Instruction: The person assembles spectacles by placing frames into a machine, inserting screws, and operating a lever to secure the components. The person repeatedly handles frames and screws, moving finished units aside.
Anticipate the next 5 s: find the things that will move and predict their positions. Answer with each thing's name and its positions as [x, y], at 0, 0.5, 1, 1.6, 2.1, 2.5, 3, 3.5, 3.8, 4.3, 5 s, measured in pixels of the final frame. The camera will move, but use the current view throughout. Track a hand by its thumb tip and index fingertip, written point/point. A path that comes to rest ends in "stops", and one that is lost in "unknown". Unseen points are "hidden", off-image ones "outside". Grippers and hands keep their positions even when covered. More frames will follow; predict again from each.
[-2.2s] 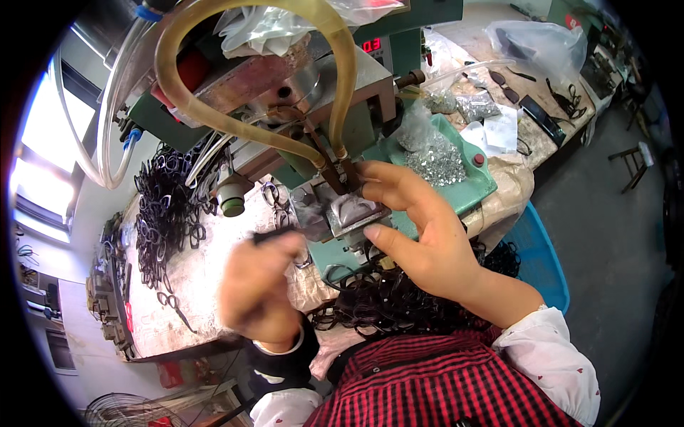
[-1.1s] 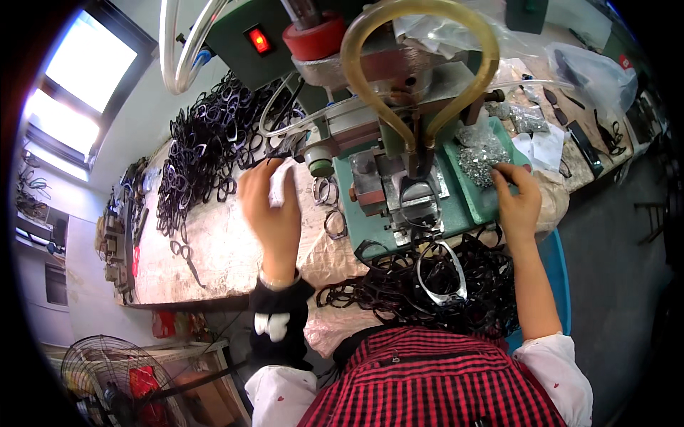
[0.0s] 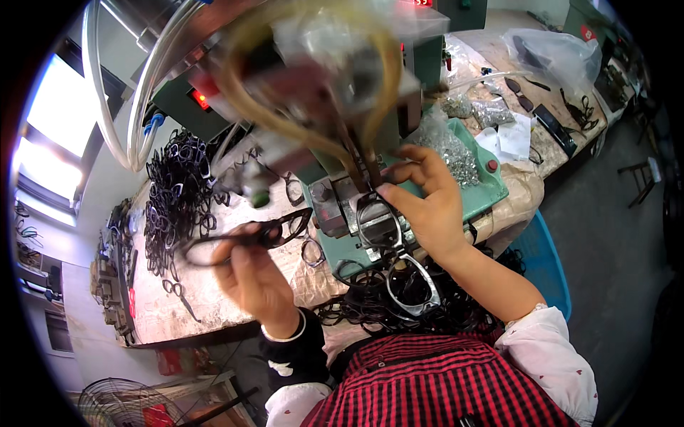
dark spectacle frame: [251, 237] [393, 258] [391, 257] [395, 252] [395, 252] [395, 252] hidden hidden hidden hidden hidden
dark spectacle frame: hidden hidden hidden hidden [284, 205] [281, 223] [274, 270] [239, 219] [238, 227] [392, 259] [392, 260]
small black pad: [267, 233] [373, 233] [356, 249] hidden hidden hidden [293, 279] [275, 206] [276, 214] [372, 233] [363, 242]
left hand: [235, 254]/[233, 237] [390, 268]/[401, 257] [386, 281]/[390, 266] [268, 215]/[269, 213] [280, 220]/[279, 217] [363, 306]/[375, 290] [264, 278]/[271, 263] [256, 219]/[253, 206] [248, 231]/[245, 207] [388, 270]/[406, 252] [391, 282]/[397, 265]
right hand: [386, 190]/[394, 154] [445, 160]/[449, 127] [452, 193]/[457, 190] [473, 185]/[475, 179] [456, 192]/[461, 189] [457, 170]/[456, 162] [426, 181]/[426, 168] [374, 193]/[384, 151] [373, 199]/[380, 156] [467, 202]/[452, 182] [458, 189]/[462, 188]

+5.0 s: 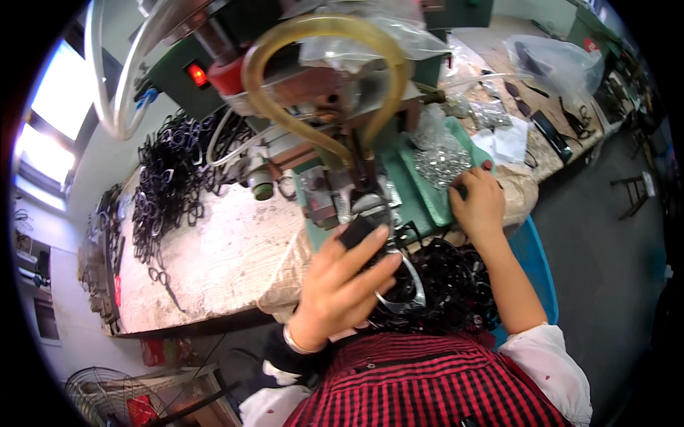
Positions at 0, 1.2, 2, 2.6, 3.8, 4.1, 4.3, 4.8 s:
dark spectacle frame: hidden [273, 207] [384, 249] [388, 251] [388, 248] [388, 248] hidden hidden
dark spectacle frame: hidden hidden hidden hidden [247, 212] [246, 239] [210, 215] [213, 206]
small black pad: [359, 233] hidden [364, 227] [367, 225] [290, 225] [271, 224] [267, 191] [269, 186]
left hand: [385, 277]/[393, 258] [256, 199]/[257, 196] [373, 272]/[395, 250] [386, 268]/[396, 248] [238, 208]/[244, 202] [251, 229]/[250, 220] [207, 188]/[218, 175] [215, 179]/[234, 165]
right hand: [456, 188]/[460, 187] [398, 177]/[398, 153] [450, 198]/[444, 182] [458, 192]/[463, 187] [406, 176]/[405, 155] [383, 179]/[392, 140] [374, 183]/[384, 145] [374, 183]/[384, 143]

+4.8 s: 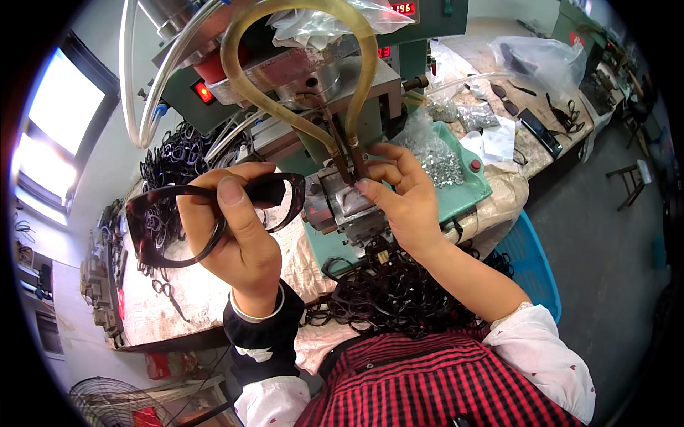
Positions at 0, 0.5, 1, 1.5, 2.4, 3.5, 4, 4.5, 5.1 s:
dark spectacle frame: [216, 213] [212, 217] [220, 249] [368, 281] [366, 237] [377, 251] [377, 251] hidden hidden
dark spectacle frame: hidden hidden hidden hidden hidden hidden [274, 300] [280, 243] [380, 251]
small black pad: [266, 191] [264, 192] [273, 210] [392, 302] [393, 271] [227, 238] [306, 277] [288, 217] [360, 227]
left hand: [219, 186]/[235, 174] [215, 184]/[224, 177] [222, 217]/[232, 203] [367, 252]/[377, 264] [368, 224]/[381, 236] [225, 239]/[227, 237] [271, 315]/[264, 280] [290, 245]/[298, 238] [376, 257]/[387, 245]
right hand: [363, 187]/[370, 150] [360, 191]/[367, 155] [363, 190]/[375, 150] [413, 198]/[400, 172] [444, 193]/[448, 188] [450, 190]/[452, 186] [365, 187]/[366, 155] [390, 213]/[381, 164] [454, 192]/[453, 186]

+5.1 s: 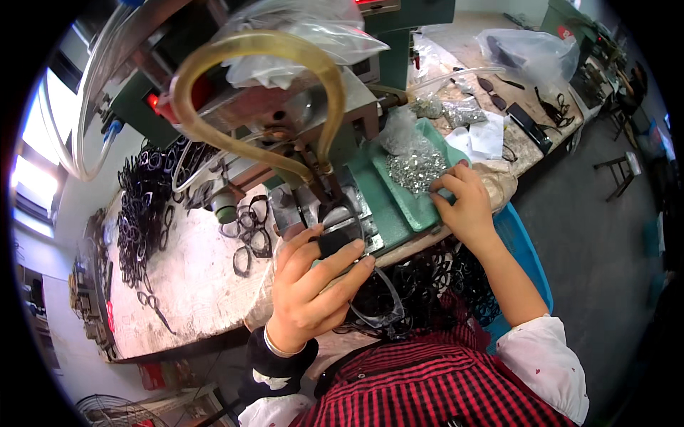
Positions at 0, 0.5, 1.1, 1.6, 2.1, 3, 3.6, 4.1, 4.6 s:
dark spectacle frame: hidden hidden [200, 232] [243, 254] [210, 278] [182, 227] [360, 265] stops
small black pad: [338, 241] [154, 313] [219, 236] [253, 255] [248, 231] [213, 220] [342, 240] [344, 237] [141, 284]
left hand: [356, 272]/[367, 261] [193, 308]/[185, 304] [207, 238]/[196, 225] [233, 252]/[237, 248] [233, 254]/[230, 250] [185, 235]/[183, 215] [355, 279]/[364, 265] [361, 272]/[371, 259] [189, 276]/[183, 268]
right hand: [439, 194]/[439, 189] [436, 187]/[436, 178] [468, 215]/[470, 208] [352, 194]/[357, 157] [337, 221]/[347, 164] [335, 204]/[352, 158] [437, 194]/[429, 176] [436, 196]/[435, 188] [438, 182]/[436, 174]

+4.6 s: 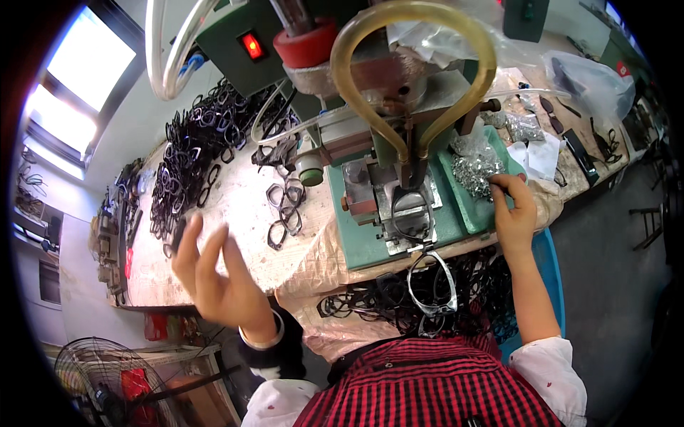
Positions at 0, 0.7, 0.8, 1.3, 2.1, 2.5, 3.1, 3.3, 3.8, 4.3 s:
dark spectacle frame: [283, 226] [261, 206] [275, 184] [257, 200] [414, 256] [417, 254] [417, 254] [417, 254] [417, 254] hidden
dark spectacle frame: hidden hidden hidden hidden [284, 215] [284, 215] [277, 190] [259, 179] [243, 220] [421, 249]
small black pad: [178, 235] [233, 209] [244, 204] [312, 177] [404, 224] [269, 205] [268, 206] [267, 207] [265, 209] [399, 226]
left hand: [235, 235]/[230, 225] [255, 203]/[254, 205] [274, 193]/[273, 191] [258, 208]/[269, 192] [417, 267]/[429, 252] [270, 219]/[283, 205] [277, 187]/[277, 189] [261, 188]/[264, 184] [240, 230]/[238, 206] [404, 267]/[423, 254]
right hand: [496, 189]/[496, 180] [490, 218]/[492, 200] [451, 191]/[455, 160] [412, 185]/[424, 143] [500, 204]/[504, 197] [496, 198]/[502, 194] [511, 203]/[514, 195] [483, 208]/[484, 192] [412, 184]/[424, 142] [483, 201]/[489, 171]

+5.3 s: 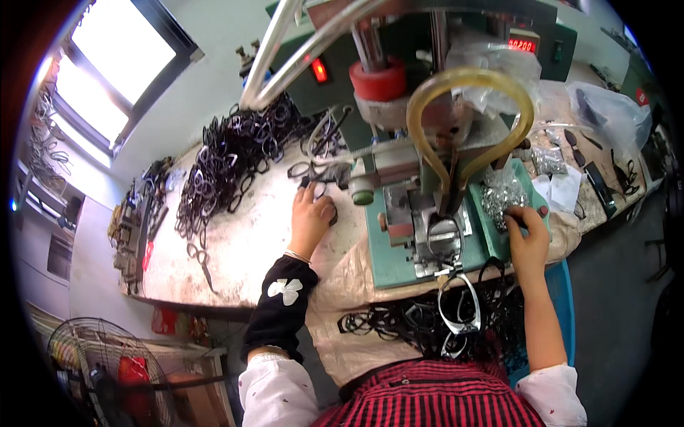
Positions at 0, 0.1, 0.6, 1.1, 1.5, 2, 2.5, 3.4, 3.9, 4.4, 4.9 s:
dark spectacle frame: [329, 211] [329, 211] [329, 211] [299, 244] [317, 198] [450, 272] [455, 272] [455, 272] [455, 272] hidden hidden
dark spectacle frame: [312, 171] [319, 173] [324, 216] [342, 220] [342, 220] [342, 220] [342, 220] [321, 241] [299, 223] [429, 275] [450, 281]
small black pad: [305, 184] [302, 158] [287, 197] [310, 195] [363, 193] [444, 248] [298, 253] [314, 233] [323, 224] [435, 245] [436, 249]
left hand: [324, 205]/[327, 195] [323, 180]/[321, 170] [307, 215]/[305, 206] [298, 241]/[297, 242] [329, 214]/[331, 193] [444, 282]/[460, 274] [317, 274]/[308, 255] [320, 209]/[310, 217] [292, 231]/[295, 213] [434, 281]/[451, 271] [447, 296]/[459, 281]
right hand: [512, 221]/[513, 215] [519, 220]/[520, 215] [543, 255]/[545, 250] [457, 207]/[468, 176] [452, 211]/[463, 179] [537, 202]/[543, 184] [518, 228]/[523, 226] [517, 237]/[518, 225] [460, 208]/[473, 176] [487, 214]/[498, 169] [508, 232]/[514, 230]

